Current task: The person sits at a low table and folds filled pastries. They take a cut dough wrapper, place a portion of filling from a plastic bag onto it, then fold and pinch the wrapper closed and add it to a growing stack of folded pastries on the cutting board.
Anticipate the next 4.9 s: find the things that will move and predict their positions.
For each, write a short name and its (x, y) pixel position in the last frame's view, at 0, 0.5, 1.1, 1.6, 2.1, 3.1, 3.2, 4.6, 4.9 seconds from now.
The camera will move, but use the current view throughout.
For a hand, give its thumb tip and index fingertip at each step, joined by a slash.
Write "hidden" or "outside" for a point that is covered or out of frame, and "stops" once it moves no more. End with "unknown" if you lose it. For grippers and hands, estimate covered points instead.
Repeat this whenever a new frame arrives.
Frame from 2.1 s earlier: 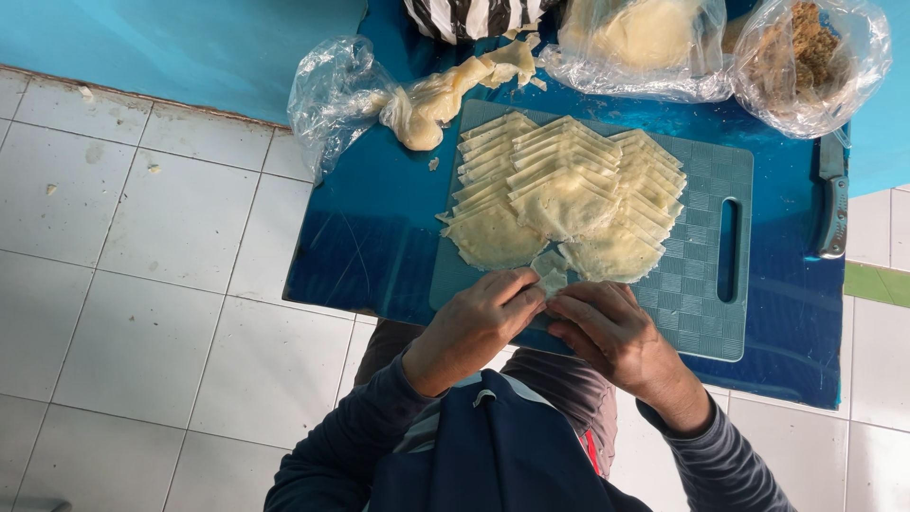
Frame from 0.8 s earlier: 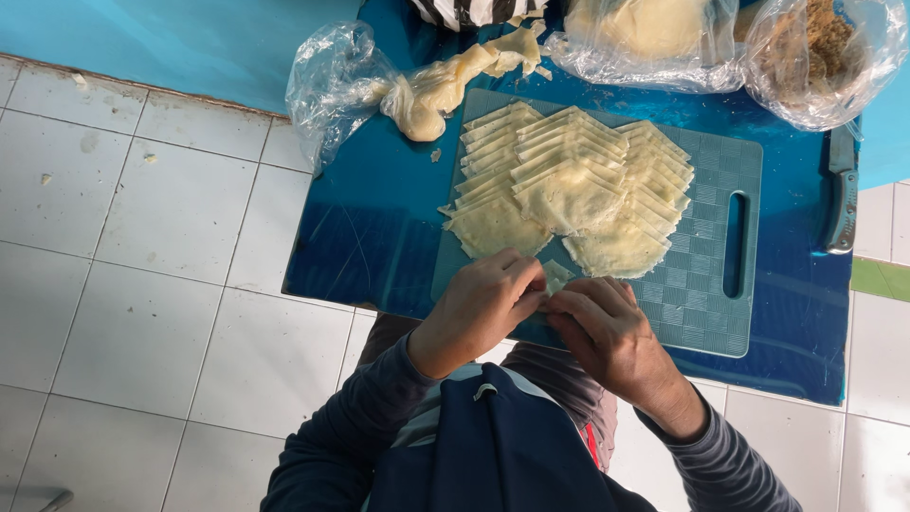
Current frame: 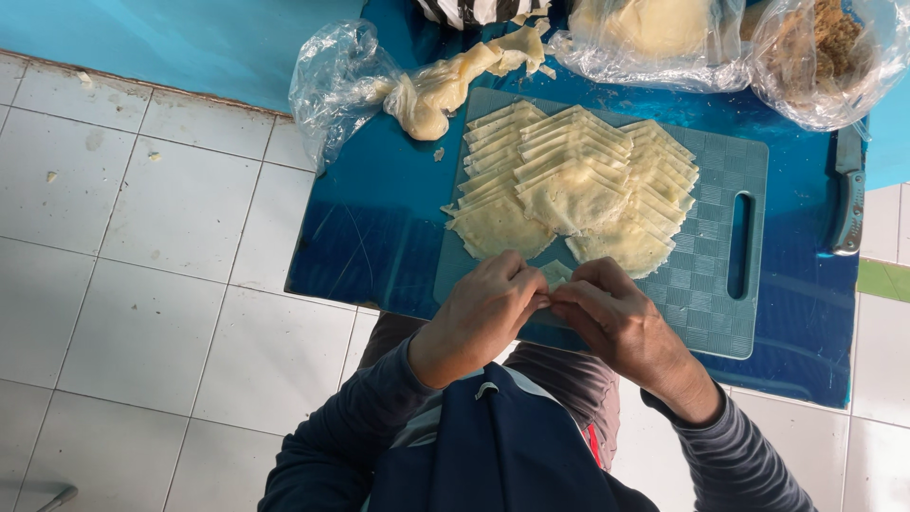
thin dough wrapper: (553, 282) (554, 279) (551, 279) (547, 274) (548, 254) (543, 390) hidden hidden hidden
thin dough wrapper: (503, 229) (503, 229) (503, 229) (503, 229) (503, 229) (503, 229) (503, 229) (488, 219) (520, 202)
left hand: (547, 300)/(542, 291) (540, 295)/(540, 285) (541, 289)/(536, 276) (539, 283)/(535, 269) (531, 272)/(537, 236) (468, 287)/(474, 267) (457, 294)/(461, 275) (458, 261)/(450, 231) (486, 267)/(475, 236)
right hand: (556, 314)/(555, 292) (557, 313)/(557, 290) (558, 295)/(561, 280) (564, 294)/(562, 265) (530, 289)/(565, 226) (550, 399)/(558, 378) (528, 406)/(531, 394) (503, 229)/(503, 224) (537, 199)/(530, 198)

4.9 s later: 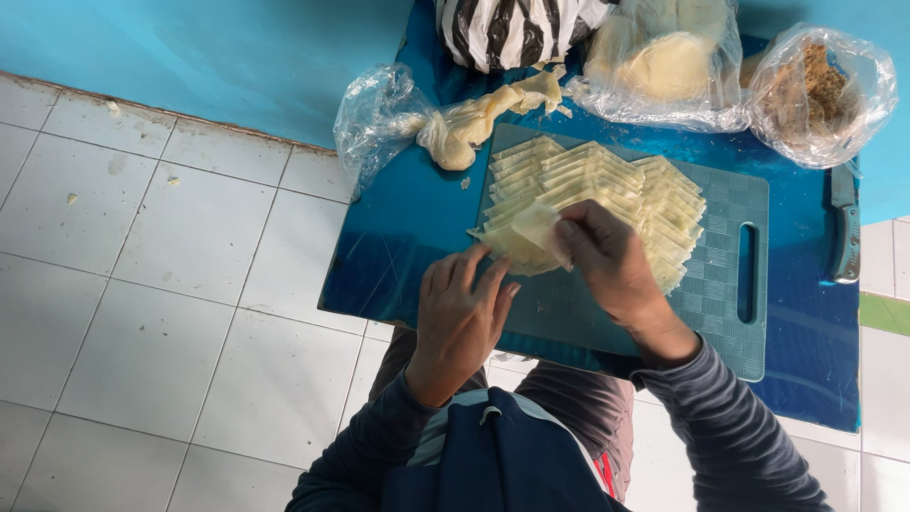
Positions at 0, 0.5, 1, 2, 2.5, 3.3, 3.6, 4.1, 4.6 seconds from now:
thin dough wrapper: (540, 230) (607, 270) (569, 298) (565, 302) stops
small clear plastic spoon: hidden hidden hidden (817, 124) (866, 131) (603, 304) (604, 307) (601, 301) (598, 295)
left hand: (514, 290)/(503, 260) (541, 310)/(544, 278) (543, 299)/(535, 290) (545, 305)/(537, 282) (534, 294)/(527, 284) stops
right hand: (562, 227)/(554, 226) (612, 301)/(599, 281) (599, 339)/(598, 311) (832, 138)/(827, 134) (885, 161)/(877, 153) (631, 319)/(628, 305) (635, 326)/(631, 305) (631, 313)/(628, 300) (626, 299)/(621, 293)

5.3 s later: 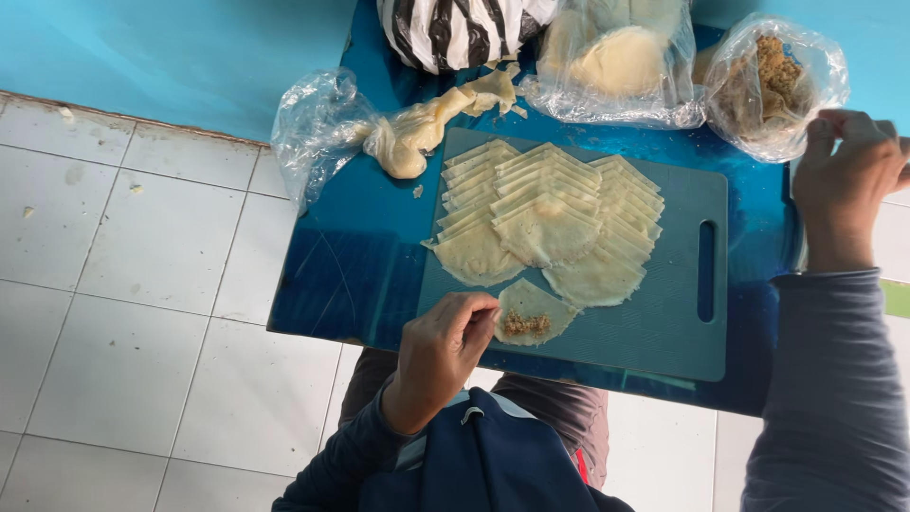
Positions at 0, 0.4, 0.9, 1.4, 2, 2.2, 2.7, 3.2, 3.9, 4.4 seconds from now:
small clear plastic spoon: (799, 121) (808, 145) stops
left hand: (498, 313)/(493, 305) (503, 315)/(499, 300) (507, 324)/(513, 304) (506, 324)/(515, 308) (513, 330)/(517, 313) (515, 329)/(518, 313) (519, 331)/(523, 311) (516, 355)/(519, 321) (522, 358)/(517, 321) (519, 343)/(521, 326)
right hand: (818, 130)/(822, 120) (593, 327)/(596, 305) (567, 322)/(570, 311) (562, 321)/(568, 310) (574, 320)/(577, 315) (574, 319)/(568, 308) (539, 328)/(545, 310) (545, 356)/(532, 326) (537, 345)/(533, 322) (540, 334)/(536, 320)

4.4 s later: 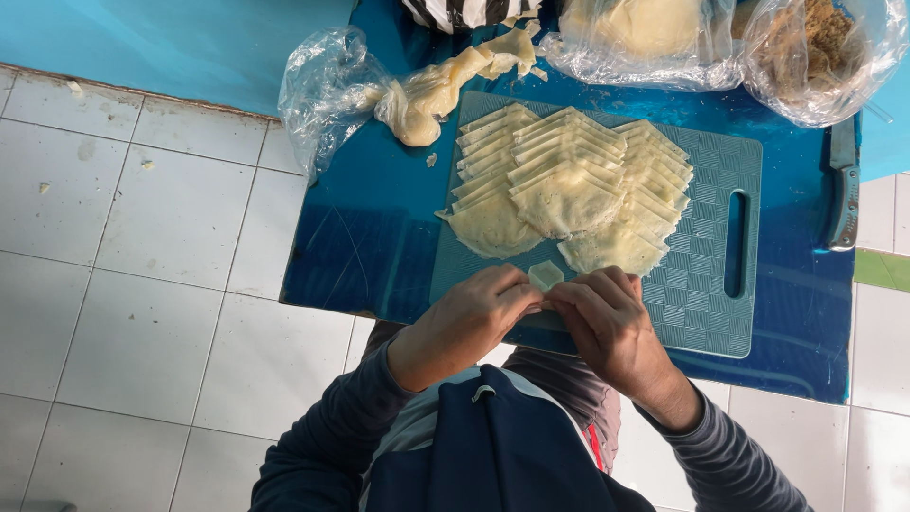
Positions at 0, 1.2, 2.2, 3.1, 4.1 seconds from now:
thin dough wrapper: (545, 284) (546, 286) (548, 277) (547, 273) (543, 263)
left hand: (537, 315)/(538, 298) (536, 301)/(531, 291) (540, 285)/(534, 274) (528, 286)/(536, 262) (531, 272)/(533, 251)
right hand: (557, 306)/(554, 291) (549, 325)/(555, 291) (553, 296)/(557, 280) (565, 296)/(559, 271) (550, 277)/(556, 253)

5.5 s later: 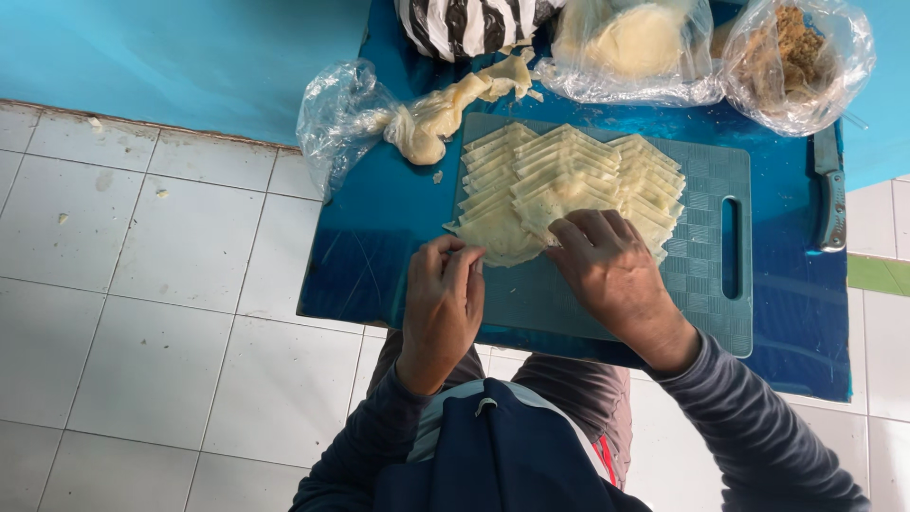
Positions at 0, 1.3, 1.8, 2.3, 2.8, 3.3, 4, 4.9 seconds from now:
thin dough wrapper: (563, 209) (555, 279) (562, 296) (564, 296) (555, 299) stops
small clear plastic spoon: (839, 111) (839, 111) (839, 111) (822, 94) (812, 97) (802, 88) (797, 87) (597, 296)
left hand: (479, 267)/(478, 250) (525, 294)/(524, 271) (528, 292)/(518, 288) (530, 295)/(521, 287) (519, 296)/(513, 287) stops
right hand: (551, 254)/(557, 231) (555, 309)/(552, 295) (818, 220)/(820, 218) (847, 117)/(843, 113) (840, 113)/(830, 112) (833, 103)/(820, 95) (828, 104)/(814, 98) (646, 315)/(635, 302)

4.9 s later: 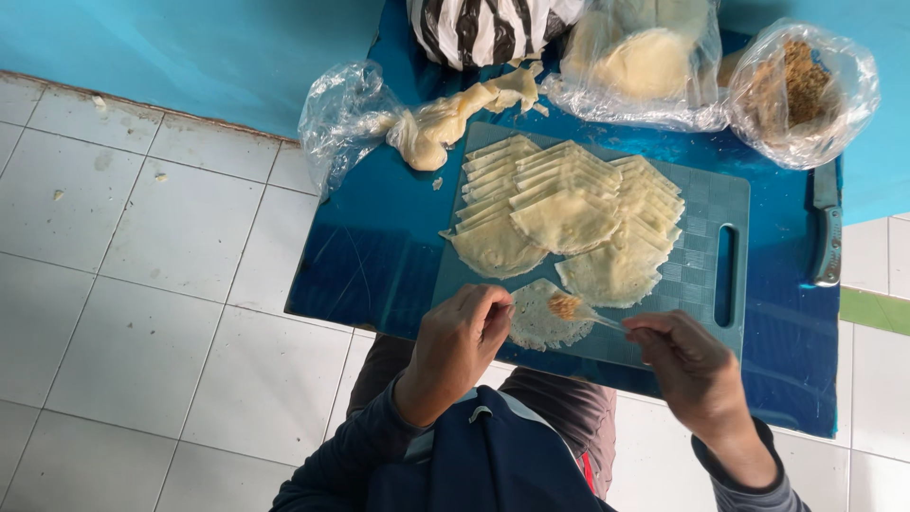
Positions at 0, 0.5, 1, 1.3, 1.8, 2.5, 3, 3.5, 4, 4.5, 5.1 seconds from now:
small clear plastic spoon: (591, 316) (573, 321) (608, 313) (814, 177) (828, 152) stops
left hand: (511, 311)/(503, 302) (512, 309)/(505, 298) (513, 311)/(506, 299) (516, 310)/(511, 297) (508, 315)/(516, 295) (519, 326)/(527, 302) (526, 330)/(532, 308) (532, 330)/(536, 307) (530, 335)/(531, 319) (528, 356)/(531, 321) (524, 342)/(529, 323)
right hand: (640, 337)/(630, 323) (633, 347)/(612, 325) (657, 323)/(653, 312) (872, 217)/(859, 215) (637, 312)/(635, 300) (585, 326)/(591, 310) (591, 322)/(596, 317) (567, 325)/(563, 311) (546, 339)/(546, 320) (552, 360)/(540, 323) (544, 356)/(544, 327)

